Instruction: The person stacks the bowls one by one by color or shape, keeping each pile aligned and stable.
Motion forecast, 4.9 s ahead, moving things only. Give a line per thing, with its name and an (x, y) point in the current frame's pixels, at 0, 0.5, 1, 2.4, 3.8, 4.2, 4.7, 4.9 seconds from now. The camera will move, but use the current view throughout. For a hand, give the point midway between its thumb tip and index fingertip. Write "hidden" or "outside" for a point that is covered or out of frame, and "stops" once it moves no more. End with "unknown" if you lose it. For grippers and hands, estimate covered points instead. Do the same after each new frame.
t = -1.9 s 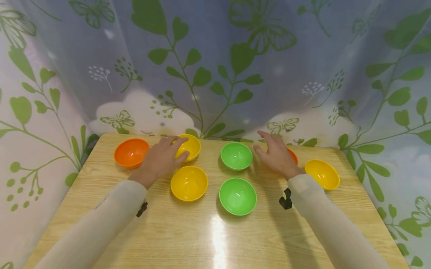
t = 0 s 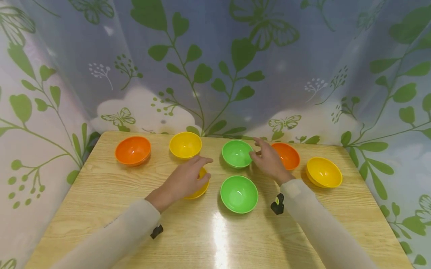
green plastic bowl: (237, 153) (237, 153) (237, 153) (238, 153) (246, 151) (245, 154) (246, 161) (246, 166)
left hand: (212, 166) (217, 172) (220, 174) (224, 182) stops
right hand: (250, 144) (249, 145) (248, 147) (248, 148) (256, 145) (256, 147) (256, 152) (257, 156)

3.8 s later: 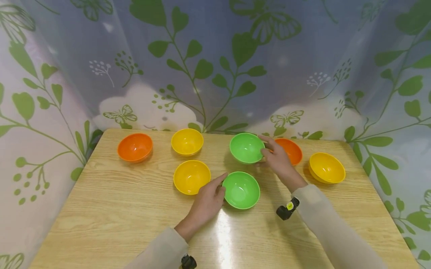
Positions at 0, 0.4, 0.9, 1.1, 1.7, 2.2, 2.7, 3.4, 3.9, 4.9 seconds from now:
green plastic bowl: (247, 148) (247, 151) (247, 157) (248, 162) (247, 168) (247, 171) (246, 176) (244, 183) (244, 187) (242, 188)
right hand: (258, 142) (258, 143) (258, 148) (258, 152) (257, 157) (256, 159) (254, 163) (252, 167) (251, 170) (250, 172)

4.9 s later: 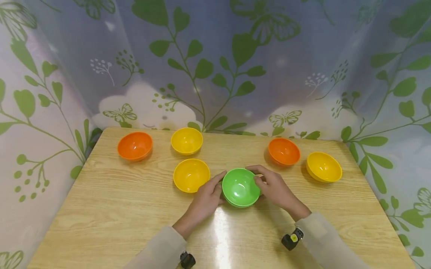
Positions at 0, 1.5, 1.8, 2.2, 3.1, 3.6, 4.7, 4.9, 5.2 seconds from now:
left hand: (223, 175) (222, 173) (221, 175) (215, 174) (189, 161) (180, 160) stops

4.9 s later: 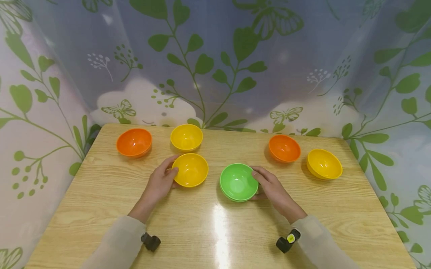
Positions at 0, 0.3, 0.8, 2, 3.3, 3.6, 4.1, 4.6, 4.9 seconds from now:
yellow plastic bowl: (190, 170) (191, 168) (198, 162) (219, 168) (235, 176) (238, 178) stops
left hand: (181, 160) (182, 157) (188, 151) (208, 154) (225, 162) (226, 164) (226, 165) (223, 162) (212, 160)

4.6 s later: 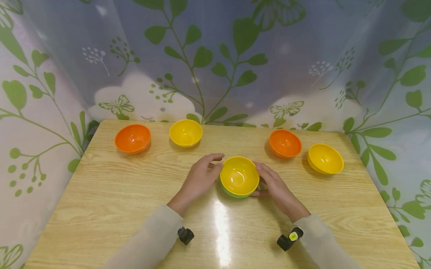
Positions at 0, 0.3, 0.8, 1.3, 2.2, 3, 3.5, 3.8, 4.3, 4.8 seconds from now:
yellow plastic bowl: (186, 133) (186, 133) (186, 133) (186, 133) (186, 133) (186, 133) (186, 133) (186, 133) (189, 138) (195, 139)
left hand: (223, 158) (212, 156) (198, 152) (186, 150) (178, 145) (174, 136) (175, 133) (175, 134) (177, 136) (183, 135)

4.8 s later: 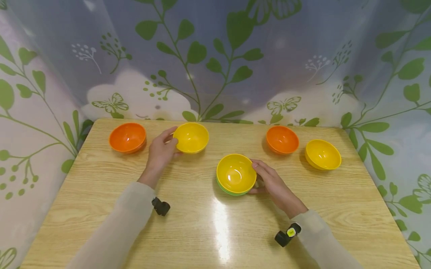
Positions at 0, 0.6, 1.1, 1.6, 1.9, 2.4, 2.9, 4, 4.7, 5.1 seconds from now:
yellow plastic bowl: (191, 137) (204, 141) (215, 147) (222, 153) (225, 156) (231, 163) (235, 170) stops
left hand: (179, 133) (192, 133) (201, 137) (209, 141) (213, 144) (219, 150) (223, 154) (224, 156) (221, 163) (217, 163)
right hand: (248, 161) (248, 161) (248, 161) (248, 161) (248, 161) (248, 162) (249, 161) (254, 161) (294, 152) (314, 149)

